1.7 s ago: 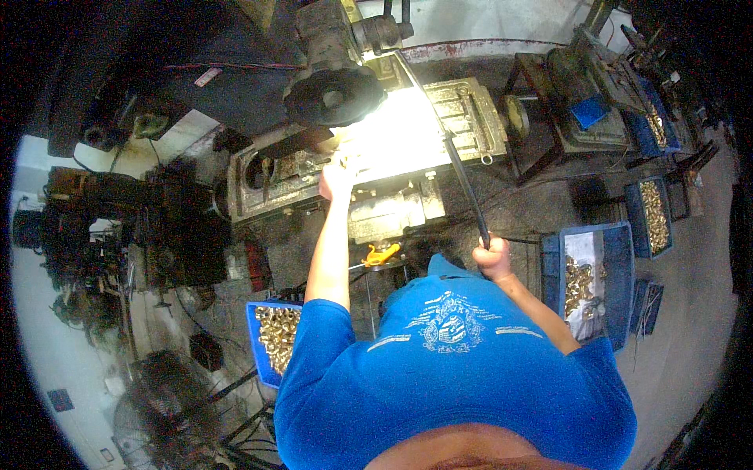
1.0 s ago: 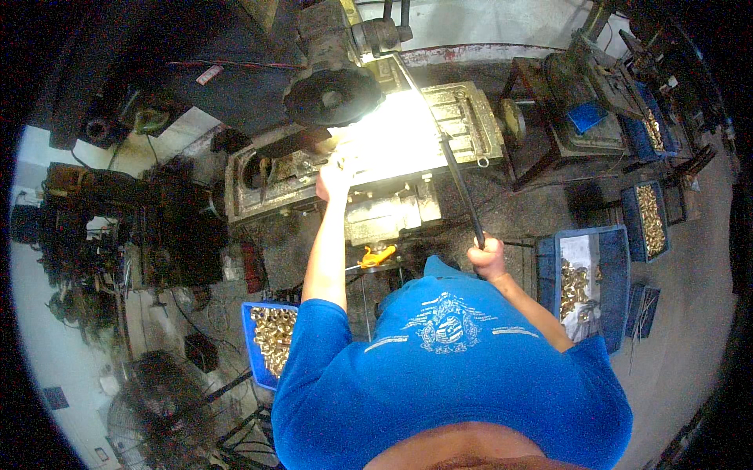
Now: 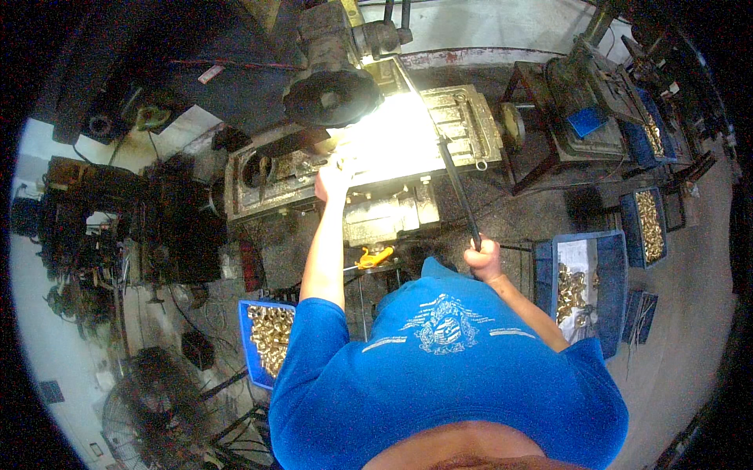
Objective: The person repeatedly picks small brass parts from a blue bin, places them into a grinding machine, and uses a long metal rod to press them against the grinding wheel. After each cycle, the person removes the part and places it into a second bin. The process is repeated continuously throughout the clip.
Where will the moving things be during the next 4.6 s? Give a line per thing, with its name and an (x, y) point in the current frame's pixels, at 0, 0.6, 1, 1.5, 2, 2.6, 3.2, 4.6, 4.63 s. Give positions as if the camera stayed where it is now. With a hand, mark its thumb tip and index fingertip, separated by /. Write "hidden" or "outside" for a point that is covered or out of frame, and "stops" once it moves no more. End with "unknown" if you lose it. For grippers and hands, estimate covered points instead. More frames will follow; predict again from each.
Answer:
long metal lever with black grip: (448, 163) (449, 162) (447, 163) (447, 163) (448, 162) (447, 163) (447, 161) (456, 191) (460, 191)
right hand: (469, 249)/(474, 253) (470, 250)/(476, 254) (469, 248)/(475, 252) (471, 247)/(475, 253) (470, 248)/(475, 252) (471, 247)/(474, 251) (468, 246)/(473, 249) (509, 317)/(495, 298) (520, 326)/(499, 302)

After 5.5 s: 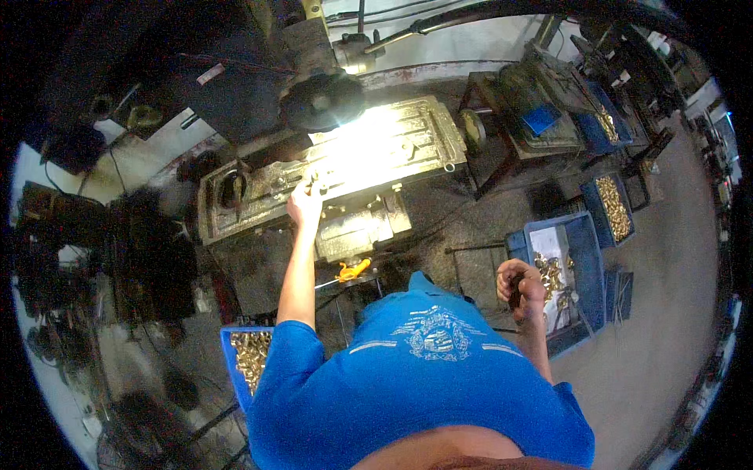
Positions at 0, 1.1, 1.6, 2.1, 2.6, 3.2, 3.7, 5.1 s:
orange-handled screwdriver: (348, 274) (348, 274) (348, 274) (348, 274) (358, 268) (360, 270) (404, 276) (355, 263)
small brass fitting: (314, 181) (351, 189) (459, 233) (537, 272) hidden hidden hidden hidden
left hand: (319, 181)/(311, 183) (360, 176)/(359, 179) (455, 238)/(450, 237) (370, 232)/(373, 226) (348, 272)/(340, 264) (347, 269)/(340, 268) (395, 279)/(396, 271) (344, 271)/(345, 262)
right hand: (515, 287)/(502, 270) (496, 279)/(487, 268) (458, 254)/(449, 237) (534, 285)/(532, 280) (538, 281)/(538, 279) (450, 283)/(445, 267) (416, 287)/(408, 275) (402, 265)/(389, 249)

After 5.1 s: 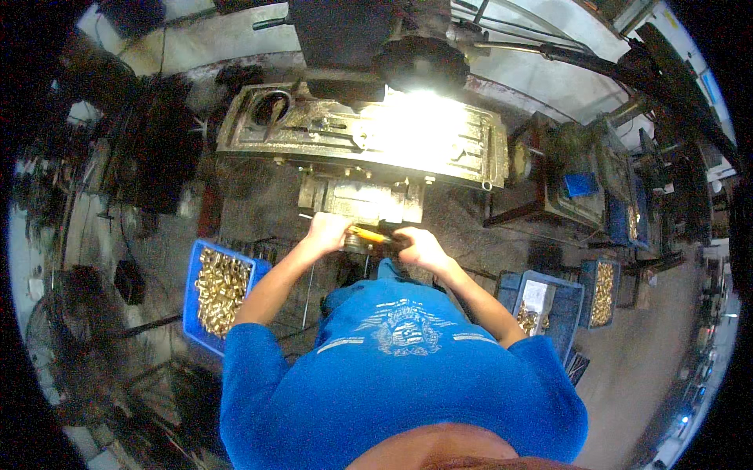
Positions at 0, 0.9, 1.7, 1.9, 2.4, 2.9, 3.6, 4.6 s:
orange-handled screwdriver: (360, 233) (343, 238) stops
small brass fitting: hidden hidden hidden (238, 274) (320, 222) (362, 226) (396, 212) (360, 132)
left hand: (344, 235)/(348, 227) (250, 268)/(243, 268) (251, 263)/(244, 262) (237, 269)/(238, 269) (318, 221)/(324, 213) (358, 222)/(362, 218) (395, 218)/(395, 207) (369, 136)/(364, 132)
right hand: (403, 255)/(397, 235) (429, 253)/(419, 244) (423, 262)/(418, 255) (428, 258)/(424, 249) (338, 222)/(321, 211) (382, 236)/(363, 219) (403, 216)/(397, 198) (460, 258)/(457, 249)

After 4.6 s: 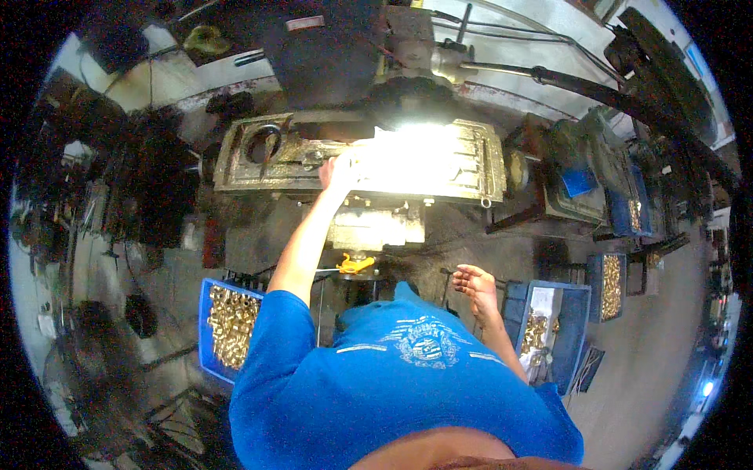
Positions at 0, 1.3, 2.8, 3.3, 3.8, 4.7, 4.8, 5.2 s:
long metal lever with black grip: (600, 93) (600, 93) (600, 93) (518, 237) (502, 217) (471, 199) stops
left hand: (362, 164)/(356, 160) (323, 164)/(323, 162) (363, 170)/(352, 171) (371, 165)/(359, 162) (368, 163)/(355, 160) (361, 165)/(350, 165) stops
right hand: (464, 275)/(460, 267) (476, 300)/(469, 284) unknown

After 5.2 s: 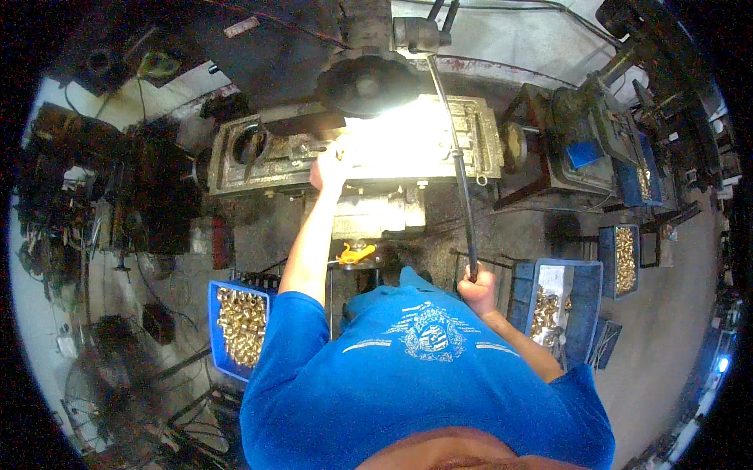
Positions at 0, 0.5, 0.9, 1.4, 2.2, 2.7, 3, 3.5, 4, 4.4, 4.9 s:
long metal lever with black grip: (461, 175) (458, 174) (456, 172) (454, 168) stops
right hand: (464, 282)/(468, 280) (461, 277)/(464, 273) (460, 273)/(465, 271) (459, 269)/(464, 270) (459, 264)/(464, 267) stops

